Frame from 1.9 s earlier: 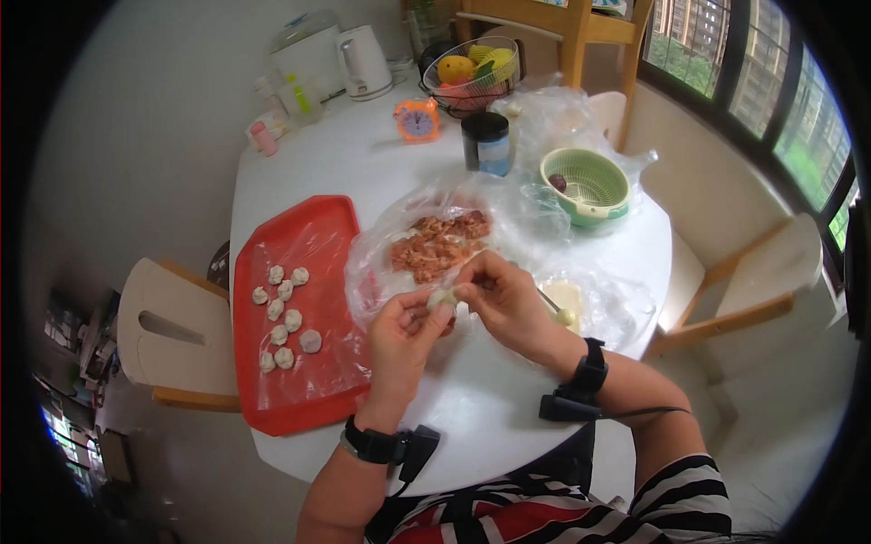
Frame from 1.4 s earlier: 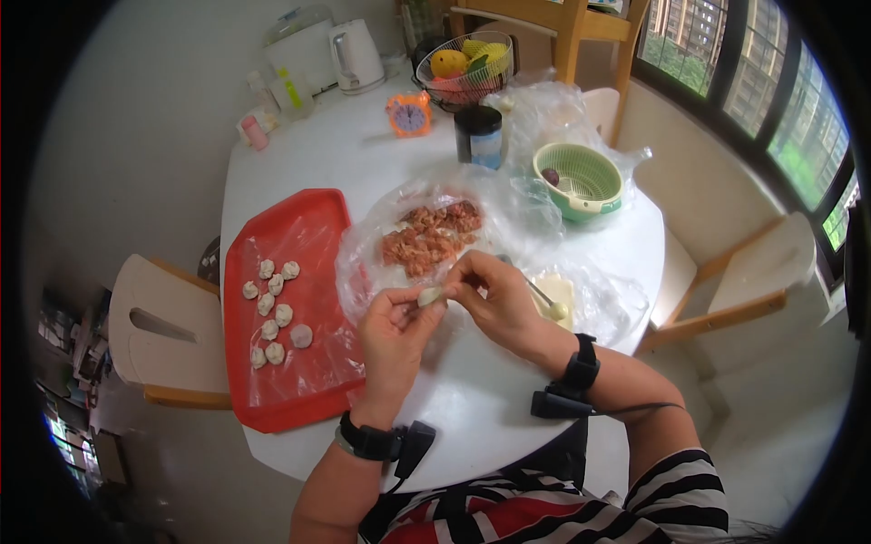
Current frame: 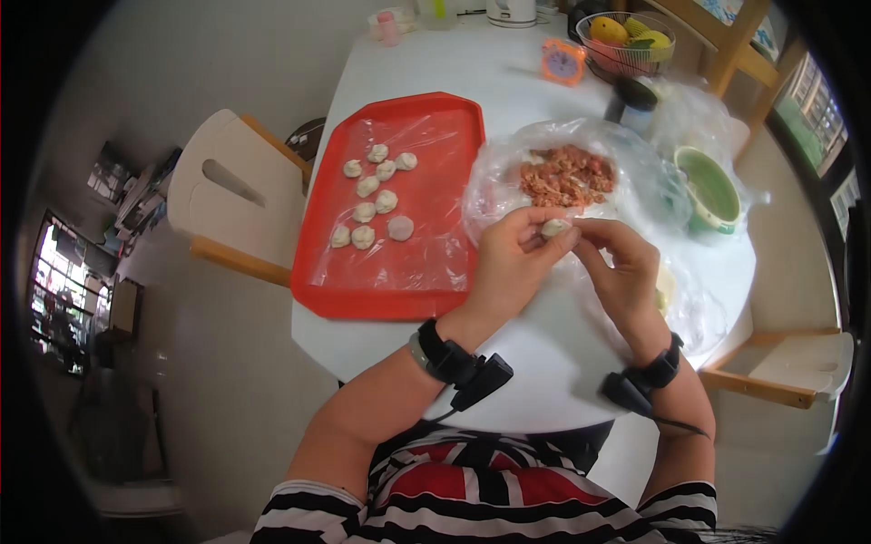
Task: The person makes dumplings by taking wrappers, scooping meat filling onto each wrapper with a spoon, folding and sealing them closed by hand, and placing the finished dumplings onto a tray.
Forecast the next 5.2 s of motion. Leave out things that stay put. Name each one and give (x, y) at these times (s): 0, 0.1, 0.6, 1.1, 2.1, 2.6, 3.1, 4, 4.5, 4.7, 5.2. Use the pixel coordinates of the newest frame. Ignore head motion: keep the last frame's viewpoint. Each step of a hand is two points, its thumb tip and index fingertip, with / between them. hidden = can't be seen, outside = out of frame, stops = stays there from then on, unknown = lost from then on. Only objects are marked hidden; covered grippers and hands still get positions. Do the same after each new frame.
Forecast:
small folded dumpling: (554, 228) (551, 221) (429, 150) stops
small metal spoon: (682, 272) (682, 272) (682, 272) (682, 272) (651, 259) (651, 238) stops
left hand: (568, 230)/(561, 202) (567, 225)/(561, 199) (427, 145)/(433, 145) (444, 145)/(439, 137) (605, 302)/(621, 285) (620, 303)/(613, 286) (619, 313)/(612, 268) (600, 278)/(602, 269) (599, 276)/(602, 268) (598, 275)/(602, 266) (606, 285)/(612, 275)
right hand: (575, 239)/(576, 222) (577, 238)/(579, 218) (670, 193)/(677, 168) (702, 189)/(707, 175) (682, 284)/(683, 267) (673, 289)/(682, 283) (666, 298)/(675, 293) (665, 289)/(673, 288) (666, 288)/(675, 289) (669, 294)/(675, 293) (652, 305)/(658, 287)

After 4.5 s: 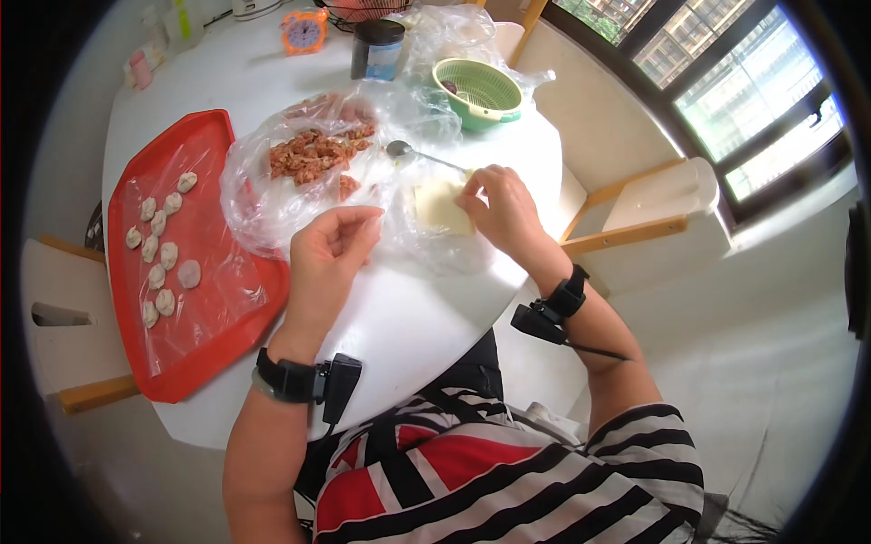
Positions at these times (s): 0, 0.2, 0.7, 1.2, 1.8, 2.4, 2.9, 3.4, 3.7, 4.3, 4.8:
dumpling wrapper: hidden hidden hidden hidden (447, 203) (442, 206) (464, 181) (367, 246) (374, 252) (392, 249) (337, 221)
dumpling wrapper: hidden hidden hidden hidden (447, 200) (442, 201) (465, 176) (373, 209) (376, 214) (416, 187) (445, 211)
right hand: (463, 196)/(474, 193) (467, 201)/(473, 197) (451, 219)/(449, 200) (443, 220)/(435, 201) (456, 191)/(461, 184) (456, 206)/(463, 200) (468, 152)/(470, 150) (403, 207)/(394, 203) (396, 239)/(393, 202) (438, 172)/(436, 166) (472, 170)/(472, 164)

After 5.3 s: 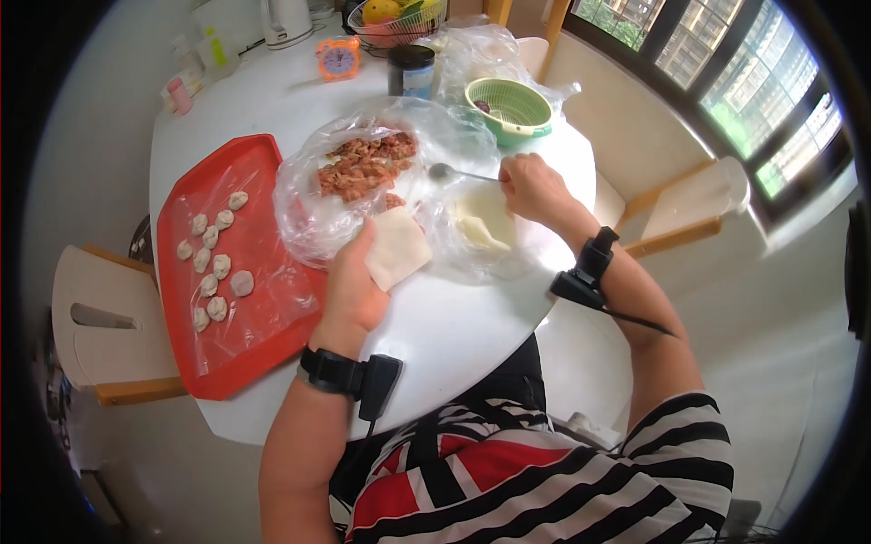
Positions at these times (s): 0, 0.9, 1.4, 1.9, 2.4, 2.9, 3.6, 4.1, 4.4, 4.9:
small metal spoon: (468, 175) (443, 147) (414, 163) (410, 175) (406, 196) (402, 224) (406, 229) (413, 222) (418, 224) (424, 143)
portion of meat filling: hidden hidden hidden (385, 178) (380, 201) (386, 248) stops
left hand: (370, 216)/(399, 211) (373, 219)/(406, 212) (369, 219)/(403, 214) (370, 218)/(402, 212) (348, 213)/(393, 204) (342, 208)/(394, 200) (358, 208)/(399, 203) stops
right hand: (510, 183)/(509, 178) (481, 145)/(480, 142) (444, 156)/(447, 158) (442, 167)/(443, 174) (457, 186)/(459, 192) (458, 221)/(453, 215) (465, 225)/(458, 218) (471, 214)/(467, 207) (476, 207)/(464, 206) (460, 139)/(463, 138)

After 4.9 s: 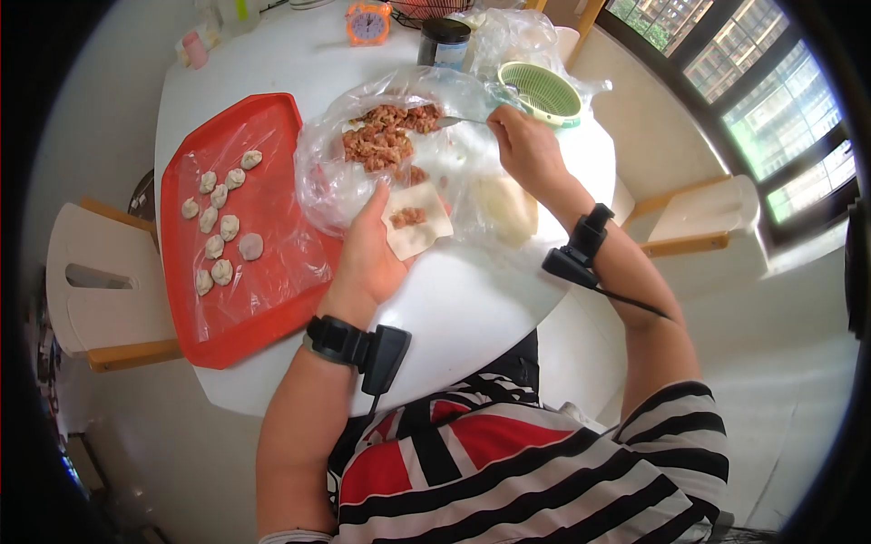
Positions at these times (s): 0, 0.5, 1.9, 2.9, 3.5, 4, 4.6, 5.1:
dumpling wrapper: (415, 220) (415, 219) (416, 219) (415, 219) (415, 222) (412, 223) (412, 218) (377, 194)
small metal spoon: (460, 120) (445, 128) (451, 146) (445, 151) (442, 183) (444, 199) (477, 167) hidden
portion of meat filling: (408, 218) (408, 216) (409, 217) (408, 216) (407, 217) (406, 218) (405, 216) (370, 197)
left hand: (383, 180)/(430, 184) (382, 179)/(431, 182) (383, 178)/(429, 182) (384, 178)/(429, 180) (380, 179)/(424, 179) (380, 180)/(427, 183) (377, 177)/(413, 174) (329, 156)/(373, 147)
right hand: (495, 120)/(497, 120) (481, 132)/(474, 124) (482, 146)/(479, 145) (474, 140)/(474, 139) (484, 181)/(482, 184) (497, 210)/(485, 204) (512, 169)/(512, 172) (434, 215)/(407, 174)

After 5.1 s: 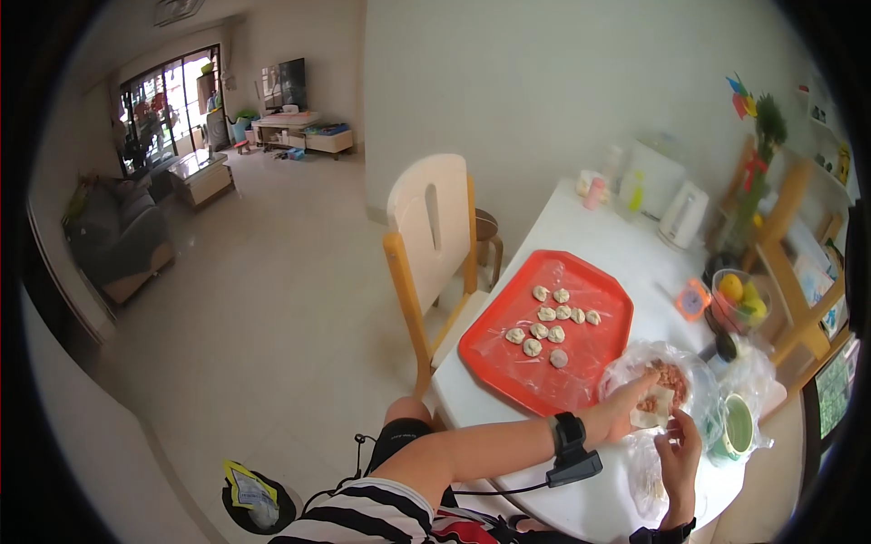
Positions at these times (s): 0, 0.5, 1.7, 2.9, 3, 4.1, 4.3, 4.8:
dumpling wrapper: (652, 407) (634, 402) (631, 406) (630, 414) (629, 413) (642, 415) stops
portion of meat filling: (646, 405) (631, 395) hidden hidden hidden hidden hidden hidden
left hand: (654, 371)/(668, 386) (640, 376)/(647, 383) (639, 406)/(644, 411) (634, 413)/(640, 414) (632, 413)/(638, 415) (635, 410)/(637, 406) stops
right hand: (661, 437)/(671, 410) (641, 405)/(647, 392) (644, 413)/(648, 414) (644, 419)/(648, 415) (643, 419)/(646, 413) (662, 413)/(666, 411) (657, 413)/(663, 412) (652, 415)/(653, 412)

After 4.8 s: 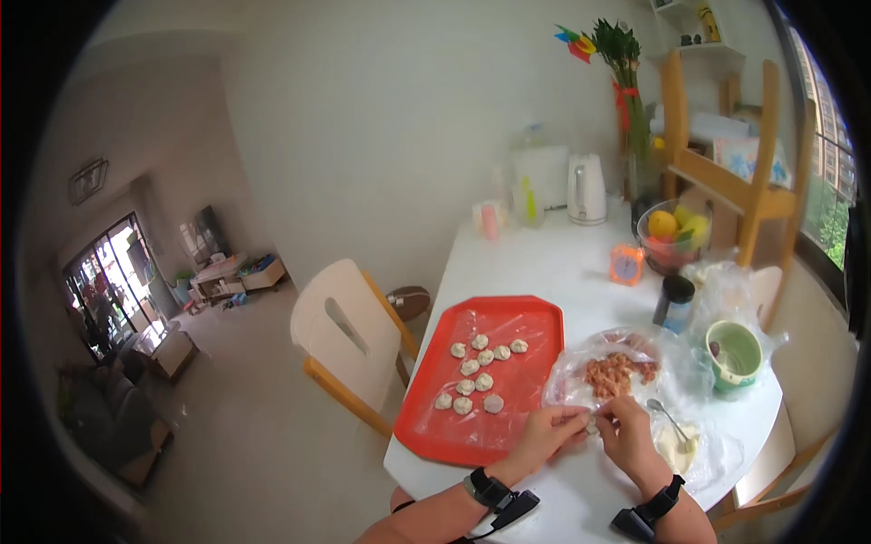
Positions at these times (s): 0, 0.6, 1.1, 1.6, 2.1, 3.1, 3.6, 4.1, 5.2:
right hand: (603, 417)/(602, 413) (593, 419)/(595, 411) (595, 413)/(597, 407) (592, 418)/(594, 415) (591, 416)/(594, 412) (592, 410)/(595, 411) (562, 444)/(562, 441) (584, 418)/(583, 408) (594, 418)/(598, 413)

